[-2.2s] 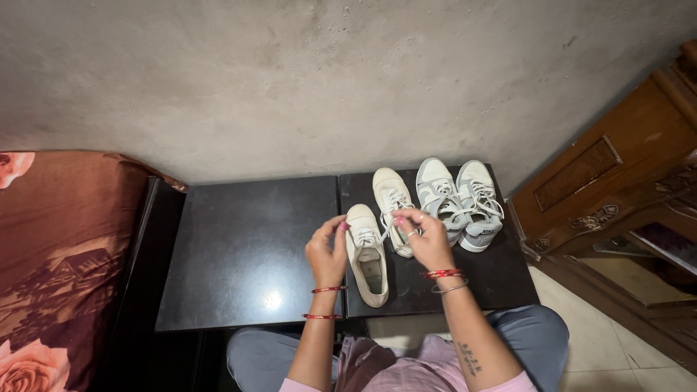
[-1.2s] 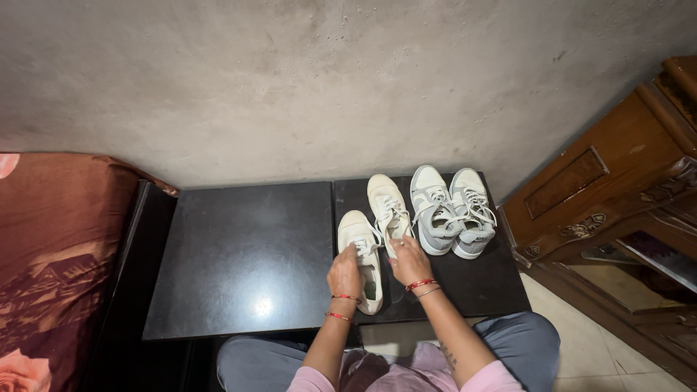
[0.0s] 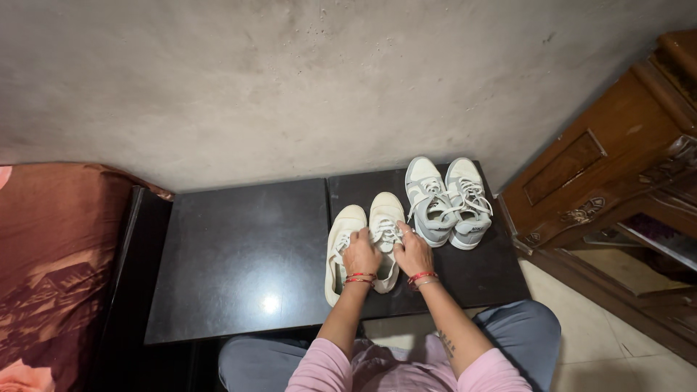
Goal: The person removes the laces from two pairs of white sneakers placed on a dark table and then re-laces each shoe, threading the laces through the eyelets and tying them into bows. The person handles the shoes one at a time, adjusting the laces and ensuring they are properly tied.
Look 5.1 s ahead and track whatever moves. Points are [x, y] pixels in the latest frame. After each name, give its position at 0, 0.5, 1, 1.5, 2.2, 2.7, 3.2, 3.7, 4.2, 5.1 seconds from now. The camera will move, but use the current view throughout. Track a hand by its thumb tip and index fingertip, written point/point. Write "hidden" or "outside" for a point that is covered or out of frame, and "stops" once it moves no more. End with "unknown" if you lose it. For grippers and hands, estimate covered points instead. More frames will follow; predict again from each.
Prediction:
left hand: [372, 246]/[367, 231] [372, 244]/[369, 241] [373, 244]/[368, 244] [372, 231]/[374, 225] [370, 245]/[369, 238] [383, 239]/[381, 234] [378, 231]/[383, 239] [363, 235]/[367, 235] [383, 245]/[380, 240] [382, 246]/[378, 241]
right hand: [398, 244]/[399, 228] [400, 246]/[405, 240] [404, 242]/[407, 237] [406, 240]/[401, 229] [394, 244]/[394, 237] [393, 232]/[391, 228] [389, 246]/[386, 231] [399, 235]/[398, 233] [396, 234]/[395, 233] [389, 248]/[390, 242]

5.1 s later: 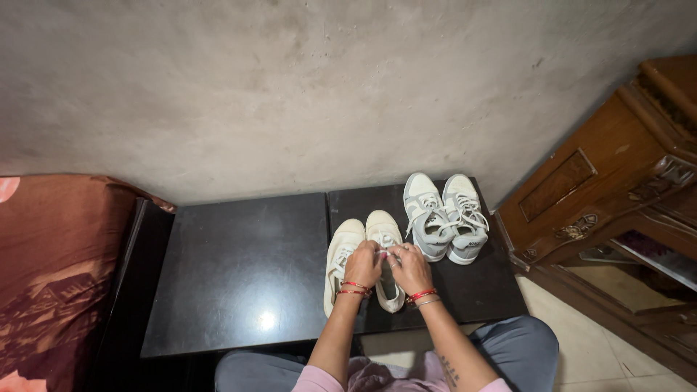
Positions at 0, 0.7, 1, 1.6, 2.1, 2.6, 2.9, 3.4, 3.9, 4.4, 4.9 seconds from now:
left hand: [382, 255]/[378, 250] [383, 250]/[379, 250] [374, 249]/[371, 247] [379, 249]/[375, 248] [368, 251]/[364, 251] [378, 249]/[376, 247] [381, 247]/[377, 247] [377, 245]/[373, 245] [380, 245]/[376, 247] [375, 243]/[374, 248] [389, 252]/[391, 249]
right hand: [389, 257]/[390, 251] [398, 258]/[400, 248] [407, 253]/[406, 244] [393, 260]/[395, 250] [400, 255]/[401, 243] [397, 249]/[397, 238] [405, 251]/[401, 241] [403, 248]/[398, 246] [402, 249]/[396, 247] [404, 248]/[402, 242] [398, 255]/[394, 253]

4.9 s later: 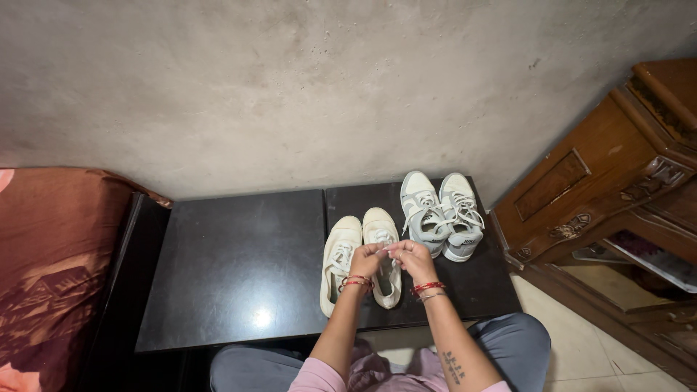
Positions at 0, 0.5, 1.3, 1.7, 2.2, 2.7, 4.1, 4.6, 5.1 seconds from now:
cream canvas sneaker: [382, 256] [381, 257] [381, 256] [382, 256] [381, 256] [381, 256] [380, 256] [380, 257] [382, 233]
left hand: [385, 248]/[388, 246] [380, 250]/[374, 251] [379, 253]/[378, 249] [378, 254]/[377, 246] [378, 254]/[376, 248] [377, 255]/[376, 249] [375, 265]/[365, 251] [372, 261]/[363, 253] [340, 273]/[330, 253]
right hand: [394, 252]/[390, 249] [391, 253]/[383, 237] [386, 252]/[385, 247] [387, 251]/[388, 246] [385, 253]/[387, 237] [390, 251]/[390, 236] [389, 261]/[398, 245] [393, 273]/[402, 268] [395, 241]/[397, 238]

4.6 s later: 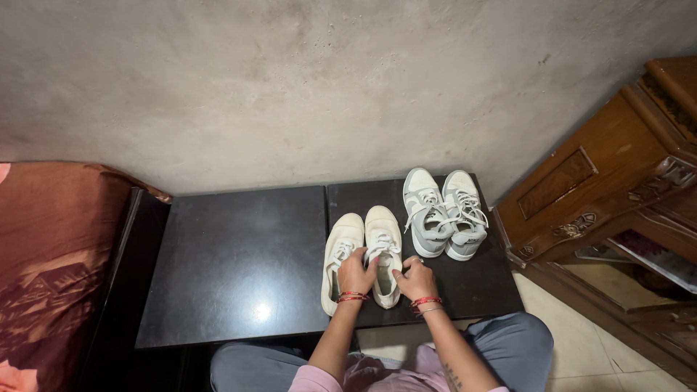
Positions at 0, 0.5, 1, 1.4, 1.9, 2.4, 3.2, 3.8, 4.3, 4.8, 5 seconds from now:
cream canvas sneaker: [383, 255] [386, 230] stops
left hand: [375, 258]/[366, 250] [343, 270]/[333, 250] [345, 261]/[338, 251] [346, 249]/[345, 248] [364, 249]/[357, 254] [363, 252]/[363, 248] [351, 254]/[347, 252] [352, 250]/[347, 247] [349, 246]/[342, 249] [338, 248]/[331, 252] [335, 248]/[328, 254]
right hand: [396, 271]/[405, 266] [398, 238]/[400, 235] [368, 268]/[369, 256] [367, 271]/[370, 269] [370, 237]/[370, 245] [366, 249]/[365, 243] [368, 236]/[369, 227] [355, 253]/[354, 244] [359, 252]/[359, 246] [373, 248]/[373, 245] [374, 247]/[375, 246]

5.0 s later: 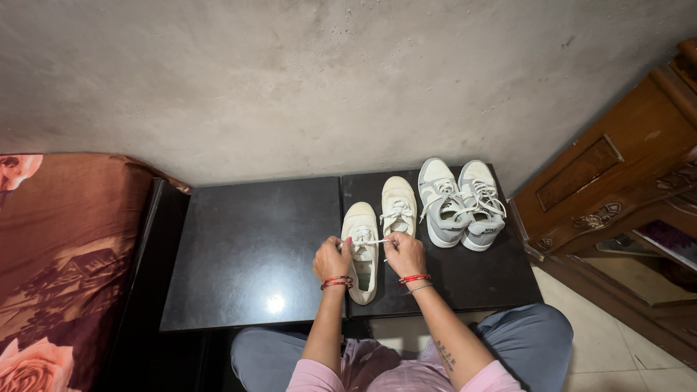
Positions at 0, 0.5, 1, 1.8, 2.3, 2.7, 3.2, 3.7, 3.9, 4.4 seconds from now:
left hand: [347, 240]/[340, 245] [362, 245]/[362, 241] [340, 242]/[341, 243] [363, 244]/[362, 240] [358, 244]/[353, 244] [357, 245]/[355, 243] [358, 246]/[354, 240] [361, 247]/[358, 245] [358, 245]/[357, 244] [356, 263]/[342, 255]
right hand: [386, 240]/[387, 239] [373, 240]/[370, 243] [391, 240]/[386, 247] [372, 228]/[367, 235] [367, 244]/[357, 232] [366, 243]/[362, 238] [366, 242]/[369, 240] [369, 246]/[370, 245] [373, 244]/[375, 244] [379, 263]/[388, 247]

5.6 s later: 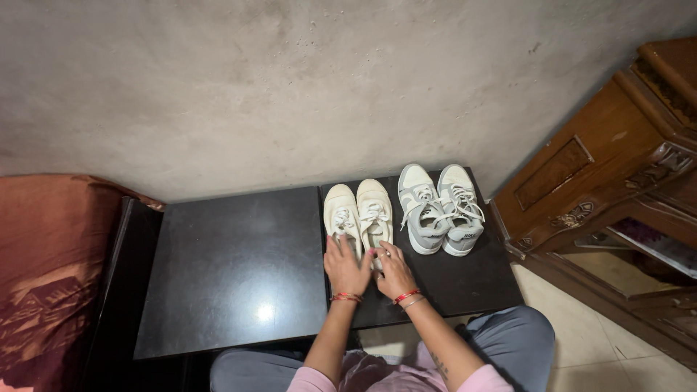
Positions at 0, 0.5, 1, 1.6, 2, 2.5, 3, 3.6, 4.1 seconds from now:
cream canvas sneaker: [343, 228] [341, 230] [341, 229] [340, 234] [336, 230] [322, 234] stops
cream canvas sneaker: [376, 222] [374, 225] [373, 222] [372, 225] [368, 224] [353, 227] stops
white and grey sneaker: [421, 208] [420, 212] [412, 220] [410, 219] [410, 219] [412, 219] [399, 230] [397, 237] [395, 241]
left hand: [368, 249]/[340, 234] [380, 267]/[358, 237] [372, 265]/[365, 254] [379, 271]/[357, 243] [361, 246]/[353, 232] [346, 255]/[341, 235] [392, 244]/[383, 226] [385, 244]/[379, 239] [383, 229]/[379, 231]
right hand: [378, 273]/[375, 251] [414, 243]/[418, 228] [400, 249]/[402, 236] [401, 250]/[401, 237] [400, 250]/[401, 239] [403, 251]/[402, 238] [396, 268]/[396, 252] [436, 230]/[430, 235] [440, 228]/[435, 237]

